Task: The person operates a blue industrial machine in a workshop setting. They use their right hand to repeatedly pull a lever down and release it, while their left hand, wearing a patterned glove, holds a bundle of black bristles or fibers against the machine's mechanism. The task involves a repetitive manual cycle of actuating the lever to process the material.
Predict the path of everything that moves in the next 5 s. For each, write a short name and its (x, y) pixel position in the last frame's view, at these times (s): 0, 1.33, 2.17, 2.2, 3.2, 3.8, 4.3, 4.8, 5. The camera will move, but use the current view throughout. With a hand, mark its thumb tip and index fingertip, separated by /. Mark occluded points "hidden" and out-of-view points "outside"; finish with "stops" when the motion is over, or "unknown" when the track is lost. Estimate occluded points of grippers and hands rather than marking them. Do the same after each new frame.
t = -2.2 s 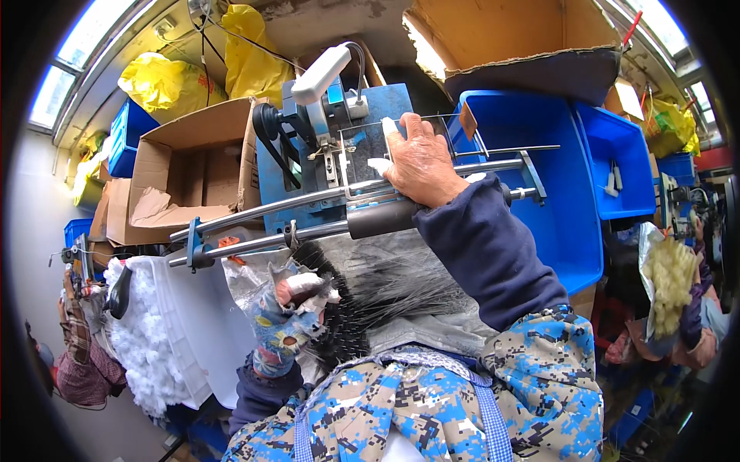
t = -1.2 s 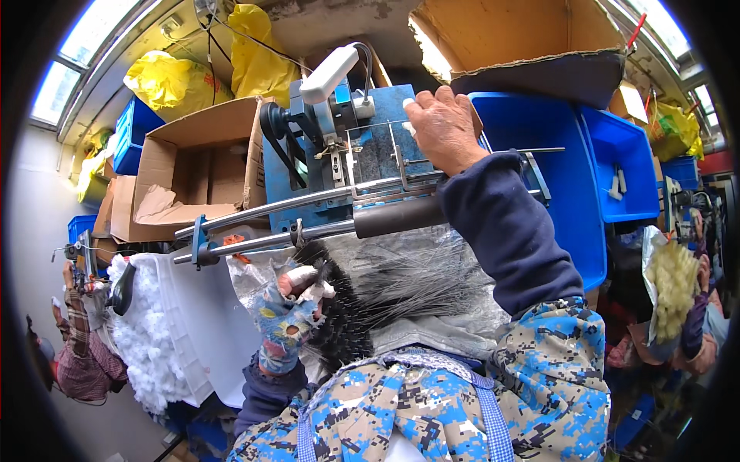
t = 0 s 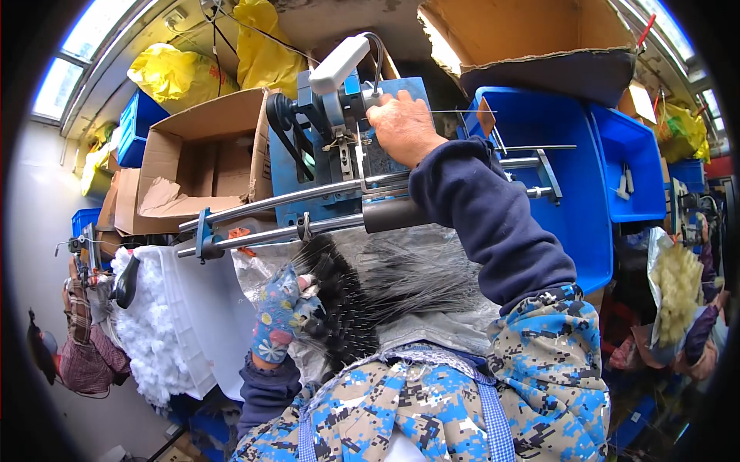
black wire-stem brush: (416, 113) (396, 116) (396, 116) (396, 116) hidden hidden hidden hidden hidden
black wire-stem brush: hidden (330, 277) (311, 282) (312, 283) (331, 279) (322, 274) (437, 112) (417, 114) (418, 114)
left hand: (313, 298)/(310, 278) (339, 289)/(344, 272) (324, 293)/(328, 277) (323, 292)/(327, 276) (336, 297)/(335, 280) (341, 296)/(344, 277) (303, 324)/(306, 302) (307, 318)/(307, 297) (309, 311)/(308, 294)
right hand: (381, 124)/(380, 122) (399, 159)/(410, 124) (375, 164)/(388, 127) (385, 163)/(398, 127) (434, 270)/(419, 249) (347, 303)/(330, 295) (384, 129)/(379, 127) stops

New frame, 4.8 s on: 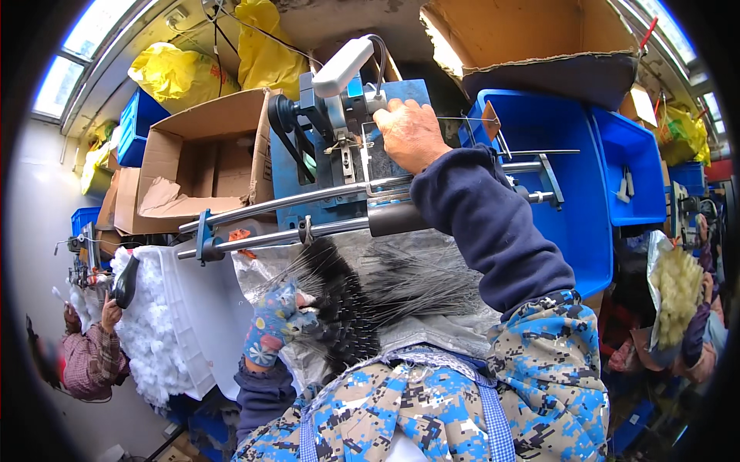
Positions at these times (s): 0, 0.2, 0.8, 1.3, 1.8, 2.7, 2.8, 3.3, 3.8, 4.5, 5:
sliding metal carriage with black grip: (413, 217) (413, 217) (413, 217) (413, 217) (413, 217) (413, 217) (413, 217) (413, 217) (414, 215) (351, 223) (412, 216)
black wire-stem brush: (422, 117) (423, 117) (421, 117) (421, 117) (421, 117) (420, 117) (421, 116) (420, 114) (407, 117) (407, 117) (424, 115)
black wire-stem brush: hidden hidden hidden hidden hidden (317, 288) (318, 288) (321, 289) (333, 293) (314, 285) (282, 266)
left hand: (309, 319)/(308, 298) (311, 313)/(310, 295) (315, 300)/(308, 283) (314, 292)/(312, 283) (319, 292)/(316, 282) (324, 298)/(324, 287) (327, 298)/(326, 286) (321, 304)/(317, 291) (325, 303)/(333, 292) (313, 305)/(316, 296) (303, 287)/(303, 275)
right hand: (388, 129)/(385, 124) (385, 130)/(383, 127) (388, 131)/(384, 124) (388, 132)/(384, 126) (383, 129)/(381, 125) (386, 131)/(384, 126) (386, 132)/(384, 126) (387, 128)/(388, 125) (404, 163)/(417, 129) (345, 169)/(362, 129) (430, 124)/(430, 111)

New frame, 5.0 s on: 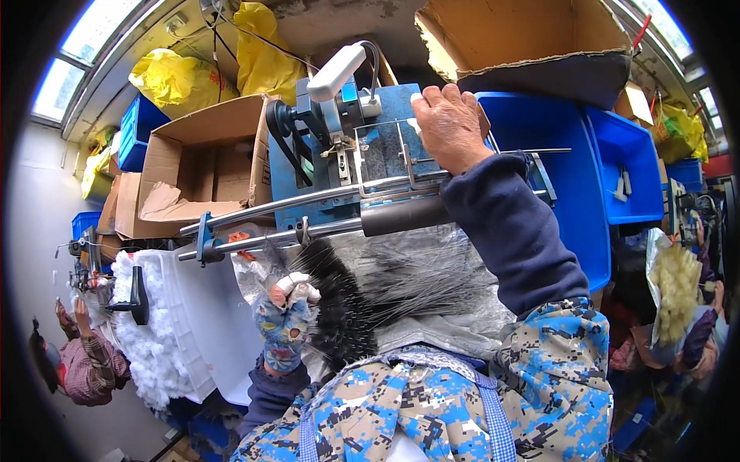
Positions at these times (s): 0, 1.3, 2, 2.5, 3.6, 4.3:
black wire-stem brush: (280, 267) (416, 121) (417, 118) (397, 121) (427, 120) hidden
left hand: (301, 287)/(301, 275) (307, 299)/(303, 282) (325, 298)/(324, 283) (327, 292)/(328, 280) (317, 294)/(315, 277) (335, 309)/(326, 284)
right hand: (423, 128)/(422, 115) (381, 134)/(380, 130) (379, 135)/(378, 127) (394, 166)/(406, 129) (428, 127)/(426, 121) (325, 308)/(308, 292)

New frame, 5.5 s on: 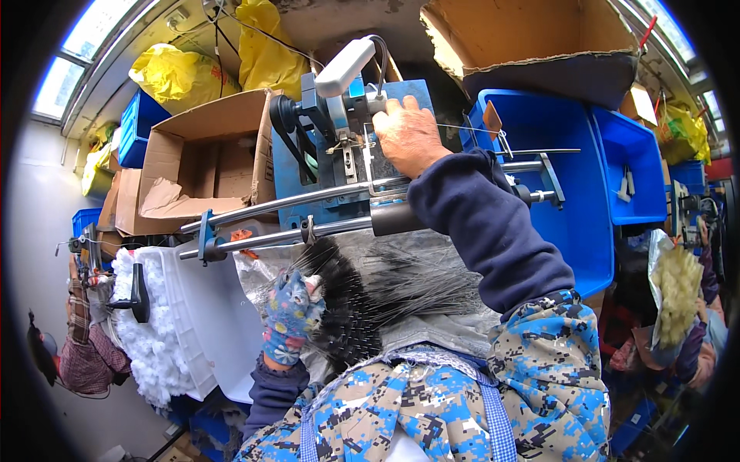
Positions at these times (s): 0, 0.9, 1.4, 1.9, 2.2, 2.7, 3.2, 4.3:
sliding metal carriage with black grip: (415, 216) (415, 216) (415, 216) (415, 216) (415, 216) (418, 215) (351, 223) (414, 216)
black wire-stem brush: (434, 125) (422, 120) (421, 121) (421, 118) (424, 116) (407, 117) (407, 117) hidden
black wire-stem brush: hidden (328, 282) (331, 284) (331, 284) (331, 284) (335, 285) (326, 289) (310, 286)
left hand: (319, 302)/(315, 280) (328, 298)/(319, 283) (333, 295)/(328, 283) (327, 290)/(327, 281) (326, 287)/(328, 279) (332, 290)/(333, 282) (325, 291)/(326, 283) (320, 293)/(317, 282)
right hand: (387, 132)/(387, 127) (385, 132)/(384, 130) (386, 133)/(382, 131) (386, 129)/(382, 129) (389, 127)/(386, 121) (404, 160)/(417, 123) (347, 169)/(366, 129) (430, 283)/(417, 262)

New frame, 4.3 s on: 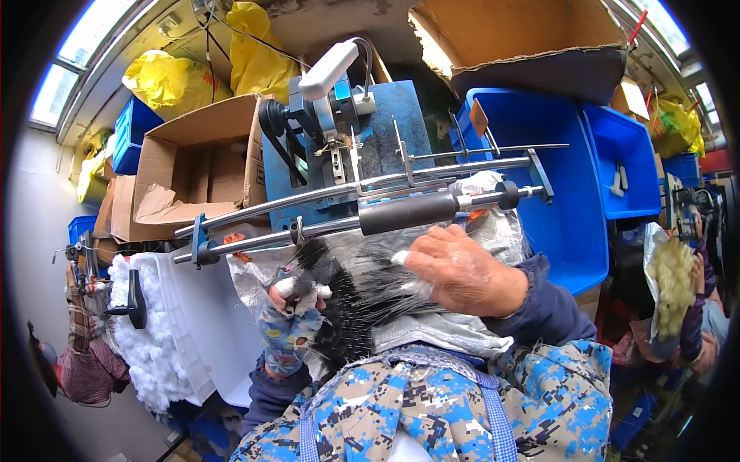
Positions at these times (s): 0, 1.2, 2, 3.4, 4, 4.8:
sliding metal carriage with black grip: (406, 214) (406, 214) (406, 214) (354, 222) (406, 214) (406, 214)
black wire-stem brush: (302, 284) (425, 123) (411, 116) (374, 122) (417, 116) hidden
left hand: (311, 292)/(308, 281) (316, 293)/(314, 280) (325, 294)/(319, 279) (333, 300)/(328, 286) (331, 295)/(326, 280) (352, 302)/(351, 285)
right hand: (421, 280)/(407, 259) (380, 125)/(377, 121) (374, 129)/(372, 129) (343, 169)/(360, 128) (415, 131)/(424, 107) (367, 294)/(352, 281)

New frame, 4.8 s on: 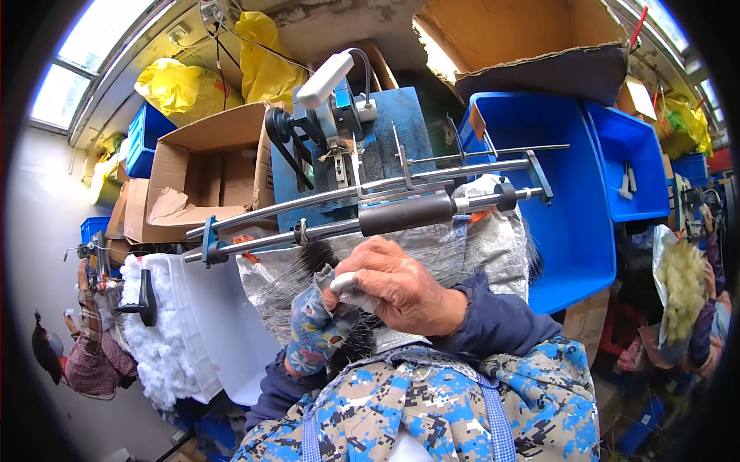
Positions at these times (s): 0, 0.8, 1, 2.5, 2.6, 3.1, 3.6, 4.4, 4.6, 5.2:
sliding metal carriage with black grip: (405, 215) (405, 215) (405, 215) (405, 215) (405, 215) (405, 215) (405, 215) (400, 218) (403, 219) (377, 223)
black wire-stem brush: (325, 278) (406, 136) (430, 151) (408, 119) (407, 122) (407, 122) (408, 122) (382, 126) stops
left hand: (350, 304)/(347, 287) (305, 307)/(302, 292) (308, 307)/(306, 292) (311, 300)/(314, 288) (317, 305)/(322, 292) (318, 307)/(323, 292) (321, 304)/(324, 290) (323, 302)/(325, 291) stops
right hand: (360, 295)/(345, 282) (380, 135)/(378, 132) (380, 142)/(377, 139) (372, 137)/(368, 139) (373, 136)/(371, 137) (373, 139)/(371, 137) (381, 142)/(382, 126) (387, 160)/(396, 122) (392, 166)/(401, 130) (361, 173)/(377, 132)

